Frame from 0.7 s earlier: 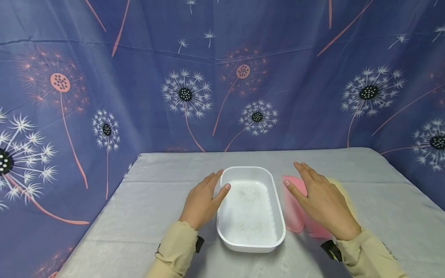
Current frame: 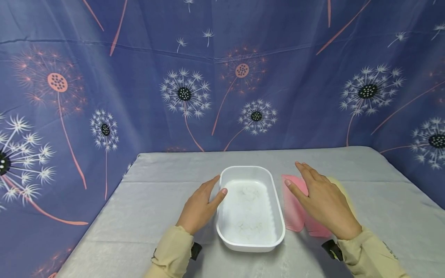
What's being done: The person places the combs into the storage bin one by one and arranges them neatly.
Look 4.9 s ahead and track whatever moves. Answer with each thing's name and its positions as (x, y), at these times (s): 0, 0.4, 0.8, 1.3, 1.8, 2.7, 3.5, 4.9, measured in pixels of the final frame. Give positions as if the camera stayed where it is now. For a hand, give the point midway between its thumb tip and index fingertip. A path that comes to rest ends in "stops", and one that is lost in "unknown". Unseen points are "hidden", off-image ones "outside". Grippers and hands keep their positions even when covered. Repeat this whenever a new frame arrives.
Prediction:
left hand: (226, 184) (225, 188) (226, 191) (227, 196) (227, 201) (224, 205) stops
right hand: (298, 173) (299, 174) (299, 175) (301, 175) (304, 176) (307, 175) (315, 176) (318, 184)

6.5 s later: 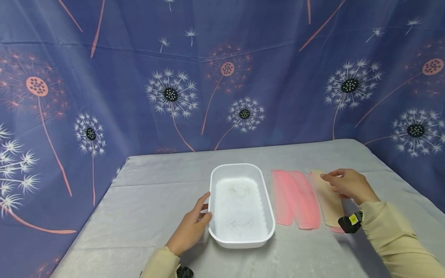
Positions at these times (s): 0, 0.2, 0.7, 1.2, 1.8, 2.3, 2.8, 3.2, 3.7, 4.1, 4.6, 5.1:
pale yellow comb: (329, 199) (329, 199) (329, 199) (329, 199) (330, 199) (330, 199) (330, 199) (329, 199) (328, 197) (327, 194) (322, 186) (312, 175)
right hand: (333, 176) (338, 179) (345, 184) unknown

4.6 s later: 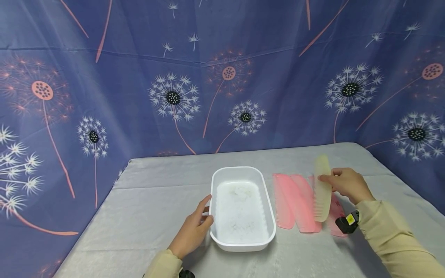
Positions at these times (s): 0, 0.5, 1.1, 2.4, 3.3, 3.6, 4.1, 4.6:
pale yellow comb: (323, 188) (313, 177) (299, 170) (252, 191) (235, 200) (233, 203) (228, 206) (226, 209)
right hand: (330, 181) (320, 169) (303, 161) (257, 183) (239, 192) (238, 195) (235, 199) (233, 201)

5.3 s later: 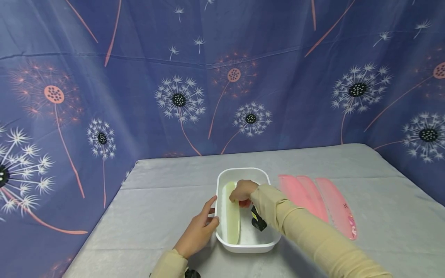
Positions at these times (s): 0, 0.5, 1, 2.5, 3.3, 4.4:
pink comb: (299, 195) (299, 195) (299, 195) (299, 195) (299, 195) (302, 203)
right hand: (240, 203) (244, 205) (245, 207) (268, 175) (297, 178) (309, 192)

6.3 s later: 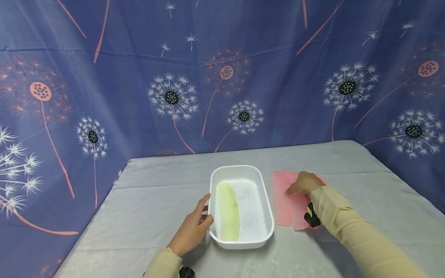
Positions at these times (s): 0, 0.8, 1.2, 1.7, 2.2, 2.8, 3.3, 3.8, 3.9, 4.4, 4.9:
pink comb: (293, 200) (292, 200) (292, 200) (290, 194) (285, 184) (272, 177) (258, 185) (251, 194) (250, 195) (246, 202) (246, 205)
right hand: (301, 191) (297, 190) (297, 189) (295, 183) (288, 172) (274, 165) (261, 174) (255, 183) (255, 184) (252, 191) (253, 196)

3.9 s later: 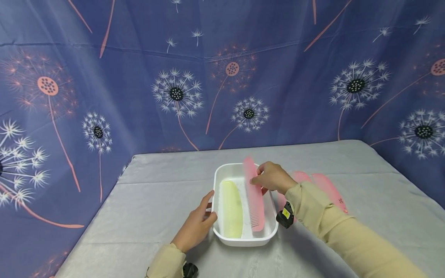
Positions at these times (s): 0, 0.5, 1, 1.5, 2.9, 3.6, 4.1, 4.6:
pink comb: (254, 194) (251, 200) (250, 204) (251, 207) (255, 209) stops
right hand: (259, 183) (256, 189) (257, 195) (257, 197) (257, 191) (258, 183) (264, 177) (274, 172)

